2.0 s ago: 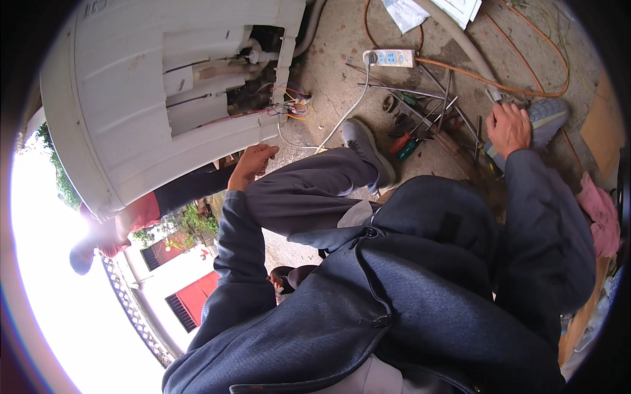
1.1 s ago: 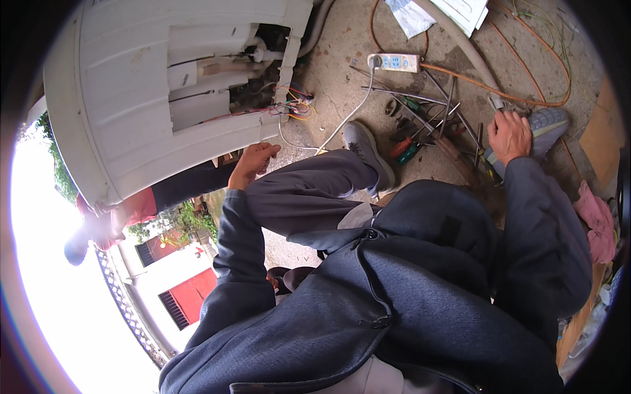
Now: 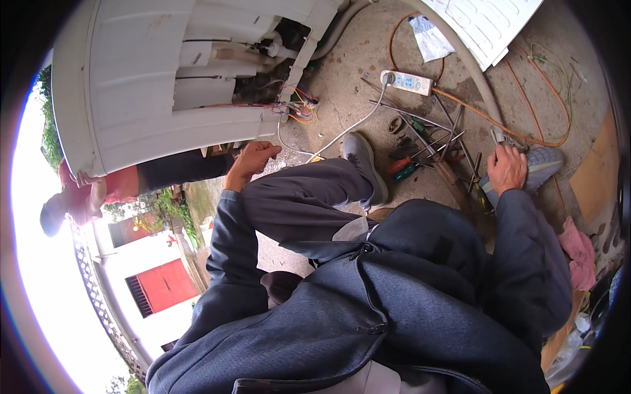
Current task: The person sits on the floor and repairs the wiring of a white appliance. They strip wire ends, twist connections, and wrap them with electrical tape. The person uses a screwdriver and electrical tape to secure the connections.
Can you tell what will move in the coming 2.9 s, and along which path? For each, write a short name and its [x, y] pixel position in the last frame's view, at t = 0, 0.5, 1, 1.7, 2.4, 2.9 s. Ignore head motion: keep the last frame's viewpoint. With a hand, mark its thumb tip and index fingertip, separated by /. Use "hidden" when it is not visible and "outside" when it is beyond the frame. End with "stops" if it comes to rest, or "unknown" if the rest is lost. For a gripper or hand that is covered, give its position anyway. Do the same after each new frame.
white power strip: [407, 83] [407, 83] [407, 83] [405, 80] [392, 85] [396, 123]
grey power cord with plug: [387, 78] [387, 78] [387, 78] [387, 78] [398, 95] hidden
left hand: [279, 148]/[274, 159] [278, 145]/[278, 149] [292, 145]/[282, 153] [308, 183]/[302, 181] [348, 147]/[345, 146] [398, 109]/[396, 96]
right hand: [495, 152]/[499, 156] [496, 152]/[500, 155] [502, 154]/[508, 157] [434, 94]/[432, 76] [415, 102]/[421, 80] [402, 131]/[391, 85]

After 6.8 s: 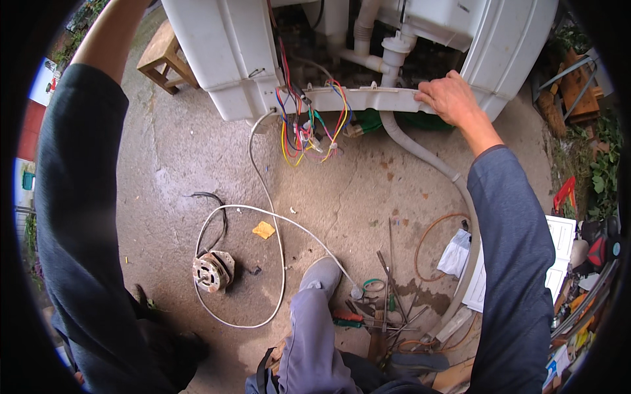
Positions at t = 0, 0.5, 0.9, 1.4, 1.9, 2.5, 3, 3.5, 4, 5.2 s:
white washing machine: [360, 44] [354, 28] [357, 25] [371, 43] [376, 44] [375, 43] [374, 44] [371, 45] hidden [376, 46]
right hand: [417, 94]/[431, 99] [417, 95]/[429, 100] [426, 102]/[430, 99] [398, 349]/[403, 352] [395, 353]/[400, 356] stops

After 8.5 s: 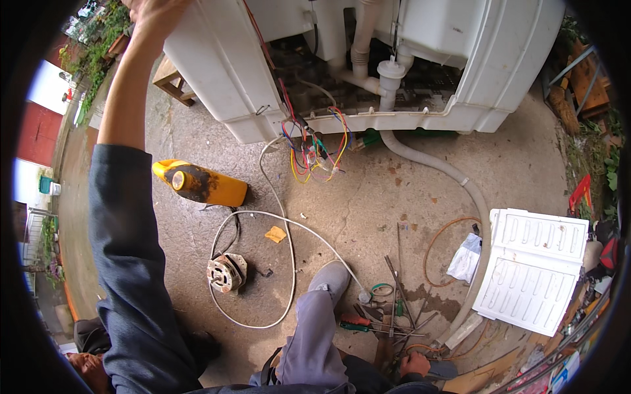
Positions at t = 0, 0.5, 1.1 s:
white washing machine: [362, 64] [356, 79] [347, 102]

